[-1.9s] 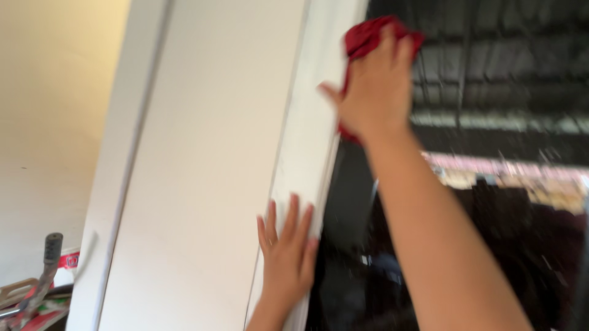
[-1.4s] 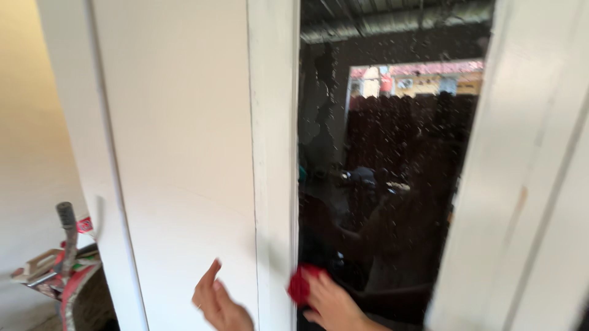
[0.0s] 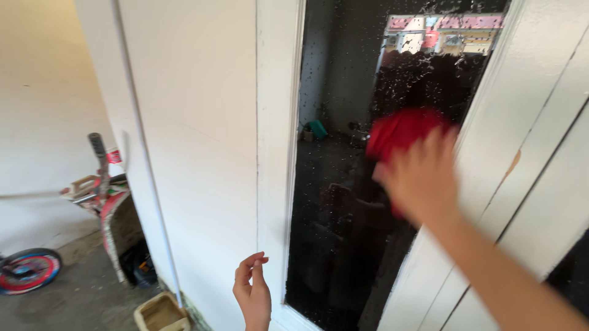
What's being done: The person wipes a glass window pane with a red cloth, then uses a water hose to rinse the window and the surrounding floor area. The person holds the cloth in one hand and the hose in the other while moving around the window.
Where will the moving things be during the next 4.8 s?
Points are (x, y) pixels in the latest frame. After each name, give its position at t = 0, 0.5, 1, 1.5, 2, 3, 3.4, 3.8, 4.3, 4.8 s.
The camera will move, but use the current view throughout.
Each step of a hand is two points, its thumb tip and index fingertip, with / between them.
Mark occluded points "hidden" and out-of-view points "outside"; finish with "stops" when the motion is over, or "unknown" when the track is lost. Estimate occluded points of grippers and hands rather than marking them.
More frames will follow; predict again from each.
red cloth: (403, 138) (329, 273) (419, 10) (298, 241) (349, 177) (370, 198) (361, 78) (291, 227) (306, 299) (343, 282)
left hand: (256, 262)/(263, 255) (241, 275)/(248, 269) (254, 269)/(262, 265) (223, 284)/(229, 277) (257, 276)/(263, 271) (274, 278)/(282, 275) (267, 278)/(275, 275) (207, 309)/(215, 302) (196, 316)/(204, 309) (256, 282)/(263, 279)
right hand: (380, 180)/(404, 167) (335, 268)/(333, 272) (378, 52)/(401, 5) (305, 270)/(294, 240) (340, 217)/(341, 185) (352, 238)/(361, 201) (323, 118)/(342, 77) (292, 255)/(280, 225) (319, 324)/(303, 303) (356, 285)/(342, 279)

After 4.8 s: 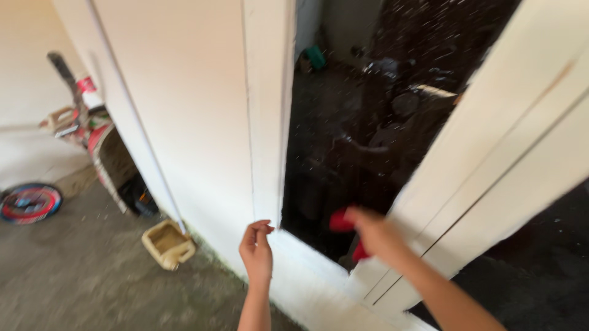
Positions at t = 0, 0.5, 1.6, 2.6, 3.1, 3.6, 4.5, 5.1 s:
red cloth: (350, 226) (399, 97) (326, 36) (395, 161) (349, 269) (331, 330) (314, 329) (275, 325)
left hand: (262, 227)/(268, 223) (282, 229)/(290, 227) (247, 243)/(256, 240) (235, 252)/(242, 248) (247, 330)/(250, 325) outside outside outside
right hand: (363, 228)/(349, 223) (365, 145)/(379, 104) (302, 91)/(305, 46) (378, 183)/(381, 162) (352, 281)/(341, 269) (337, 320)/(330, 318) (318, 311)/(310, 315) (279, 303)/(268, 302)

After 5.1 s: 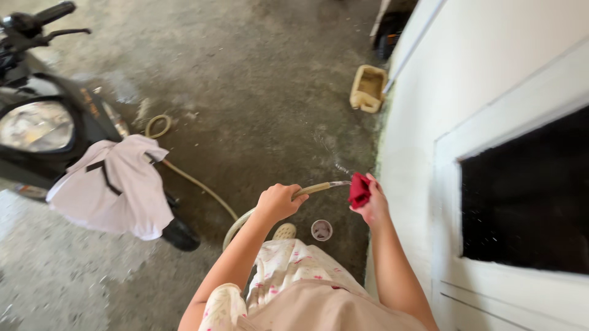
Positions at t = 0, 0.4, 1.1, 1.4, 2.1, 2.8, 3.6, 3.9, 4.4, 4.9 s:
red cloth: (359, 190) (353, 174) (387, 195) (395, 194) (394, 197) (392, 200) (387, 195) (391, 195) (393, 191) (389, 186)
beige water hose: (311, 190) (330, 172) (367, 153) (365, 175) (361, 181) (370, 184) (368, 187) (370, 189) (367, 193) (364, 188)
left hand: (306, 197)/(298, 196) (325, 178)/(319, 176) (351, 163)/(367, 149) (354, 182)/(362, 171) (353, 187)/(356, 180) (361, 189)/(367, 183) (359, 196)/(363, 187) (362, 197)/(364, 187) (361, 200)/(362, 190) (355, 194)/(358, 186)
right hand: (375, 183)/(369, 176) (366, 164)/(361, 163) (399, 188)/(395, 188) (404, 186)/(402, 186) outside (404, 200)/(402, 198) (396, 198)/(395, 195) (394, 196)/(399, 195) (405, 192)/(400, 189) (397, 188)/(398, 187)

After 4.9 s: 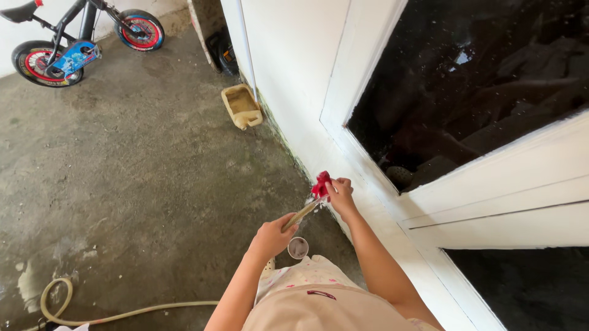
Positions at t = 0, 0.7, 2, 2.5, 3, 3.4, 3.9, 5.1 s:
red cloth: (321, 185) (327, 189) (322, 197) (427, 103) outside outside hidden (344, 205)
beige water hose: (300, 215) (297, 211) (291, 209) (293, 210) (302, 215) (298, 199) (288, 201) (319, 217)
left hand: (296, 226)/(295, 213) (293, 223)/(292, 210) (286, 220)/(285, 208) (288, 220)/(286, 215) (302, 220)/(299, 214) (295, 208)/(291, 199) (283, 211)/(280, 203) (306, 226)/(307, 216)
right hand: (328, 182)/(329, 180) (333, 196)/(326, 181) (334, 180)/(325, 186) (463, 93)/(472, 79) (508, 30)/outside (511, 81)/(582, 27) outside (352, 198)/(348, 196)

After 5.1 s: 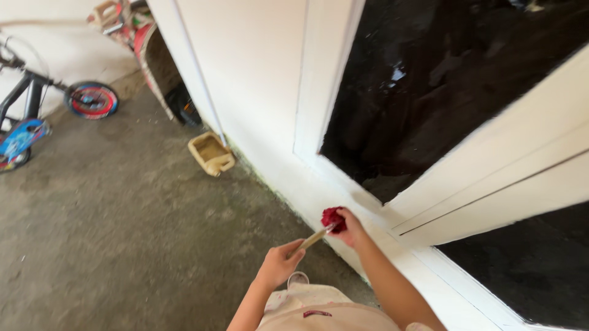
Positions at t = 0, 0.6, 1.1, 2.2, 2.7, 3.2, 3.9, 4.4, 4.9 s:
red cloth: (333, 220) (534, 9) (415, 156) (315, 222) (380, 145) outside (332, 165) (356, 196) (336, 226)
beige water hose: (312, 240) (299, 230) (298, 233) (299, 244) (290, 243) (288, 241) (273, 249) (302, 247) (314, 254)
left hand: (301, 252)/(300, 241) (293, 240)/(290, 234) (293, 243)/(290, 236) (292, 257)/(290, 246) (286, 256)/(281, 246) (282, 253)/(279, 246) (269, 262)/(263, 255) (296, 263)/(294, 252) (311, 262)/(309, 252)
right hand: (339, 211)/(335, 209) (509, 56)/(510, 23) (396, 180)/(405, 151) (332, 211)/(317, 211) (385, 157)/(390, 135) outside (327, 186)/(321, 163) (361, 209)/(353, 200) (343, 213)/(338, 208)

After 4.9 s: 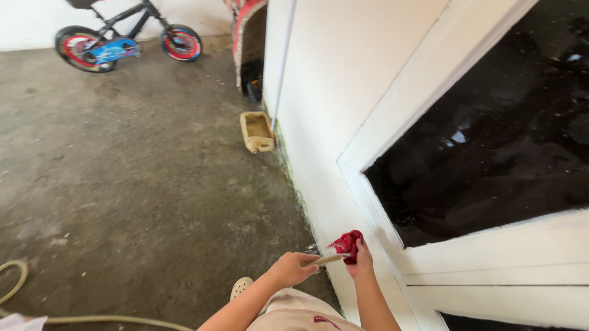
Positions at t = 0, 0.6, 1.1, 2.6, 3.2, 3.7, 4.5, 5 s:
red cloth: (347, 246) (337, 246) (481, 234) (256, 218) hidden hidden hidden hidden
beige water hose: (322, 261) (316, 256) (323, 248) (190, 221) (170, 227) (167, 234) (151, 237) (161, 229)
blue and white plastic cup: (287, 278) (287, 278) (287, 278) (287, 278) (249, 202) (238, 218) (201, 213) (201, 221)
left hand: (317, 267)/(318, 257) (305, 265)/(305, 254) (311, 255)/(310, 246) (195, 231)/(183, 222) (177, 231)/(169, 228) (174, 237)/(165, 237) (160, 241)/(151, 240) (171, 238)/(156, 228)
right hand: (359, 236)/(356, 229) (344, 232)/(342, 233) (482, 246)/(496, 237) (257, 205)/(256, 203) (264, 213)/(260, 210) (243, 223)/(243, 223) (205, 213)/(205, 213) (213, 225)/(209, 224)

